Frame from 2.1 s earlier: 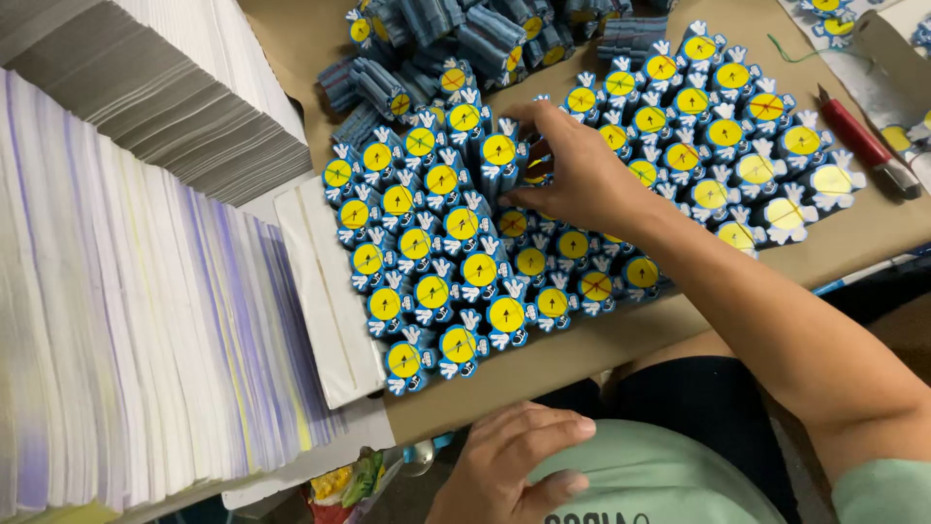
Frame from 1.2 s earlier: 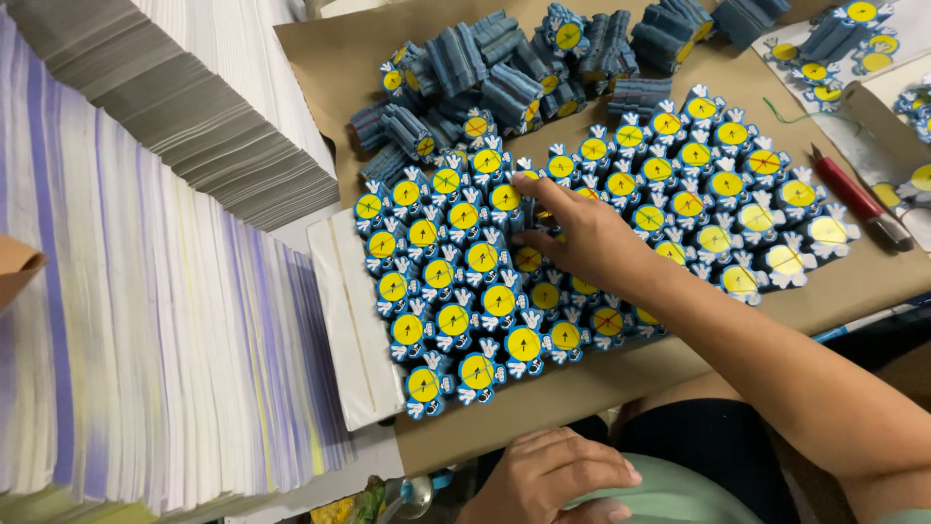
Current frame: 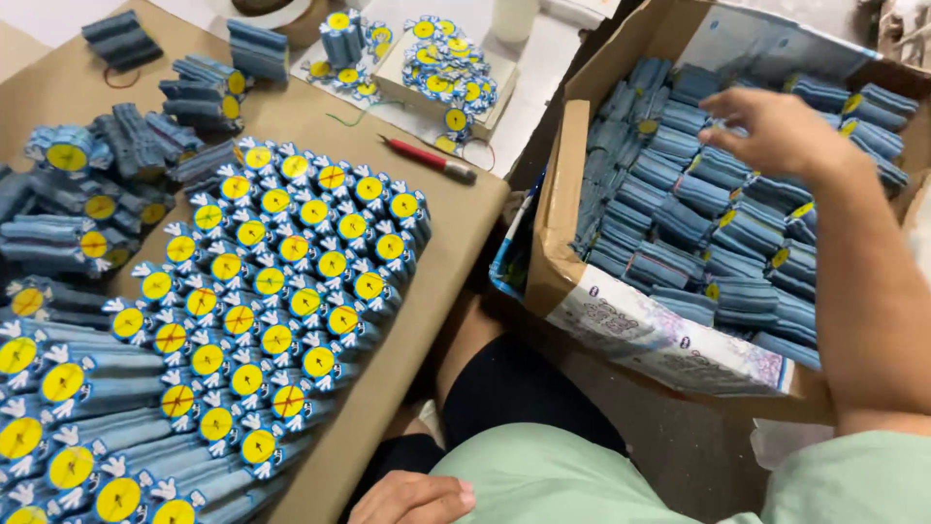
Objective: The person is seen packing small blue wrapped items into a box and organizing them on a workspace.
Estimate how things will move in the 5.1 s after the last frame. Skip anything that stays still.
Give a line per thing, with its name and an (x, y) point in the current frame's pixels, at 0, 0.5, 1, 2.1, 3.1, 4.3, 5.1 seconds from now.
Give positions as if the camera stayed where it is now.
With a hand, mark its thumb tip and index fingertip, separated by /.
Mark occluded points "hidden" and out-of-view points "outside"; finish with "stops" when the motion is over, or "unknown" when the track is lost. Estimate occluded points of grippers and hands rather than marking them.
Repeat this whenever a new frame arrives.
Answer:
blue bundle of clock-face cutouts: hidden hidden (538, 320) (336, 515) (322, 521) outside outside
left hand: (453, 505)/(467, 488) (487, 493)/(478, 473) (444, 496)/(411, 416) outside/(309, 518) outside outside outside
right hand: (701, 142)/(707, 105) (698, 216)/(679, 205) (545, 377)/(509, 330) (369, 519)/(331, 480) outside/(310, 498) (356, 519)/outside (341, 522)/(315, 516)

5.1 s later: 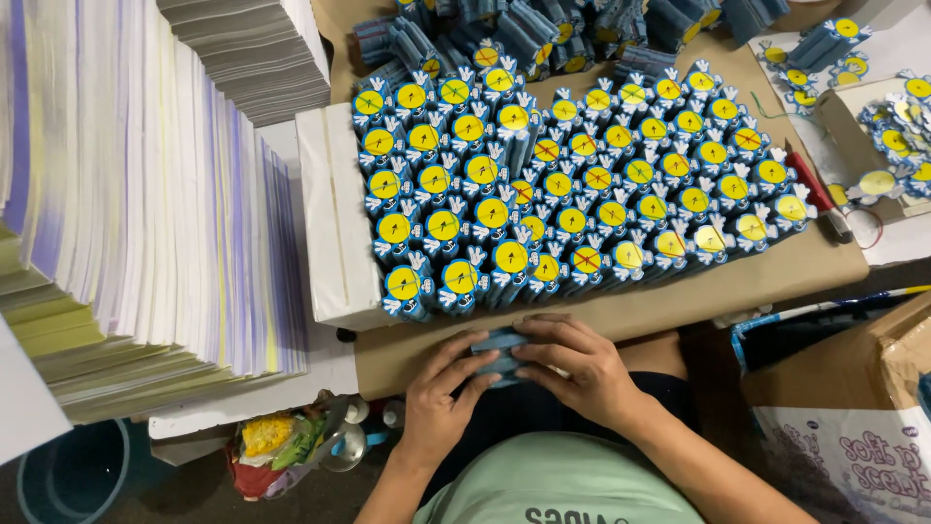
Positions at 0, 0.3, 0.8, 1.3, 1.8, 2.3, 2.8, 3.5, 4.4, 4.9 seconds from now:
blue bundle of clock-face cutouts: (499, 357) (503, 363) (506, 363) (505, 347) (504, 353) (536, 378) (555, 175) (522, 170) stops
left hand: (496, 379)/(494, 354) (495, 383)/(495, 358) (479, 359)/(487, 345) (497, 367)/(492, 336) (494, 364)/(489, 335) (508, 351)/(527, 333) (513, 346)/(551, 339) (522, 347)/(557, 346) (557, 380)/(583, 376) (595, 387)/(615, 376)
right hand: (524, 374)/(522, 351) (524, 380)/(522, 356) (528, 388)/(516, 348) (521, 362)/(514, 333) (523, 364)/(516, 335) (551, 417)/(550, 334) (557, 216)/(577, 131) (528, 207)/(532, 133) (816, 386)/(820, 345) outside

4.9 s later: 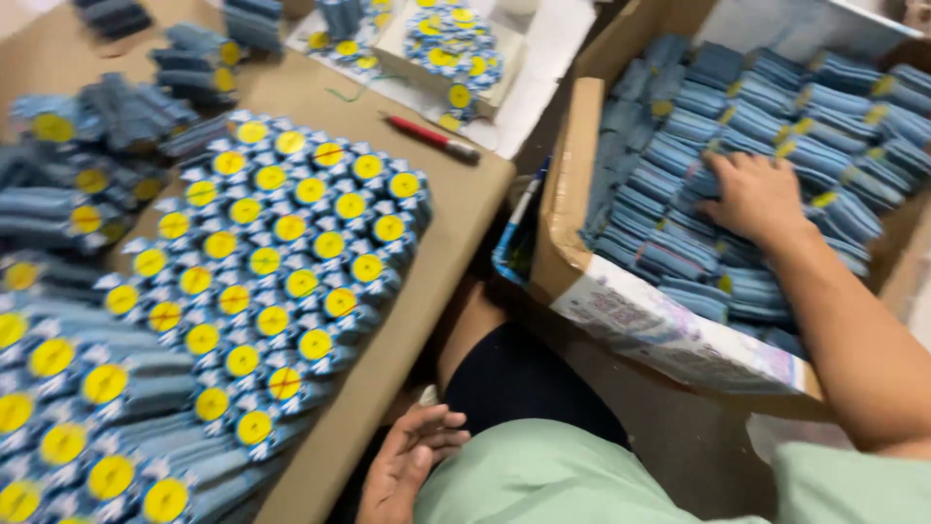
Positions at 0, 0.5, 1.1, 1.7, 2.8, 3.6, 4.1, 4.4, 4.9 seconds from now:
blue bundle of clock-face cutouts: (716, 180) (570, 302) outside (307, 515) outside outside outside (297, 518) (173, 440)
left hand: (423, 448)/(438, 410) (468, 465)/(469, 414) outside/(289, 509) outside/(283, 506) outside/(299, 501) outside outside outside outside

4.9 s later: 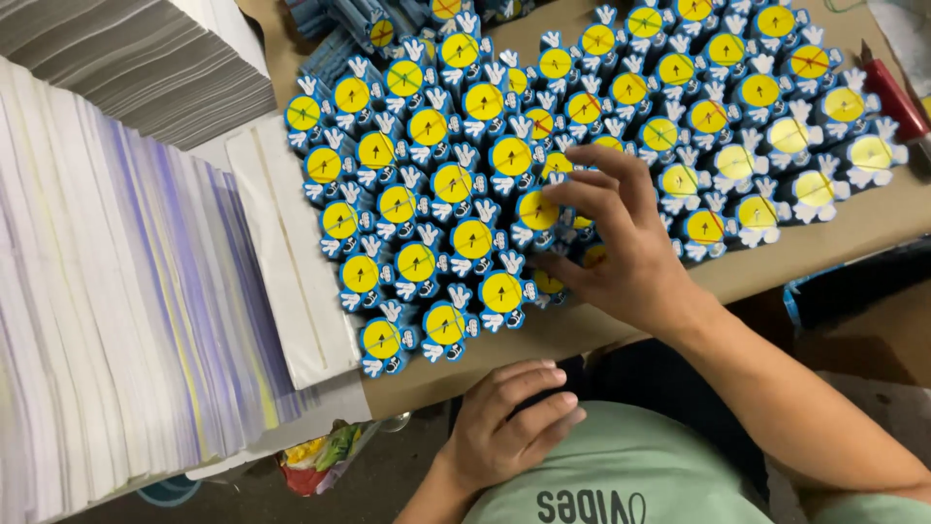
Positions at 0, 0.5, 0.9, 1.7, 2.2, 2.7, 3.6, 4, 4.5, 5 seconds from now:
blue bundle of clock-face cutouts: (538, 217) (525, 217) (539, 212) (535, 219) (512, 201) stops
blue bundle of clock-face cutouts: hidden hidden hidden hidden hidden hidden (676, 397) (517, 356) stops
left hand: (580, 410)/(568, 396) (595, 413)/(587, 402) (587, 425)/(583, 418) (585, 425)/(580, 417) (603, 430)/(604, 423) (695, 433)/(711, 432) (658, 445)/(660, 366) (511, 390)/(499, 354) (500, 382)/(491, 350) (499, 382)/(491, 347)
right hand: (545, 256)/(554, 189) (546, 259)/(562, 180) (567, 246)/(573, 181) (560, 244)/(564, 193) (582, 289)/(604, 195) outside (686, 439)/(718, 371) (543, 373)/(535, 339) (530, 376)/(524, 343) (538, 372)/(530, 337)

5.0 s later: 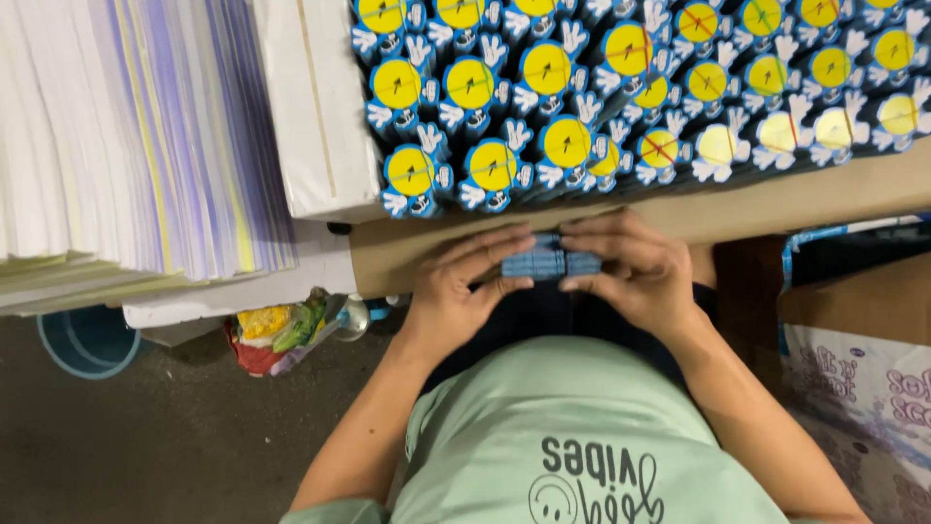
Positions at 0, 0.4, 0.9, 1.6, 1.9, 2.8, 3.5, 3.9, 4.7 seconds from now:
blue bundle of clock-face cutouts: (550, 259) (551, 258) (534, 263) (544, 263) (543, 260) (559, 283) (679, 212) (642, 152) (629, 157)
left hand: (528, 286)/(532, 245) (535, 288)/(534, 250) (531, 285)/(506, 227) (523, 294)/(518, 236) (523, 291)/(518, 239) (543, 318)/(541, 270) (567, 320)/(550, 281) (559, 314)/(552, 301) (609, 344)/(608, 330)
right hand: (567, 285)/(568, 246) (562, 283)/(564, 252) (561, 289)/(558, 249) (553, 290)/(558, 233) (546, 289)/(556, 236) (574, 336)/(596, 244) (655, 261)/(744, 163) (623, 201)/(703, 96) (614, 206)/(689, 126)

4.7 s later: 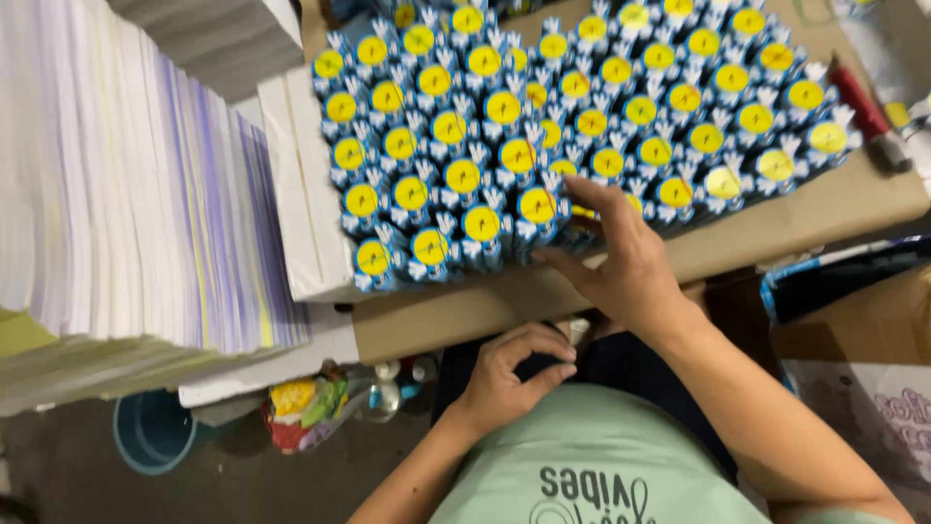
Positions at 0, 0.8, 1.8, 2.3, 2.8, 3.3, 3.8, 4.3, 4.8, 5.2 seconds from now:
blue bundle of clock-face cutouts: hidden hidden hidden hidden hidden hidden hidden outside outside (831, 360)
left hand: (571, 369)/(565, 356) (591, 369)/(590, 358) (590, 299)/(578, 238) (594, 306)/(586, 239) (588, 304)/(584, 241) (590, 302)/(594, 231) (575, 318)/(595, 290) (638, 361)/(666, 342) (668, 383)/(704, 367) (673, 374)/(692, 297)
right hand: (542, 251)/(573, 184) (556, 276)/(579, 194) (551, 216)/(530, 165) (555, 220)/(491, 193) (554, 226)/(493, 196) (675, 218)/(589, 176) outside outside outside (846, 408)/(908, 344)

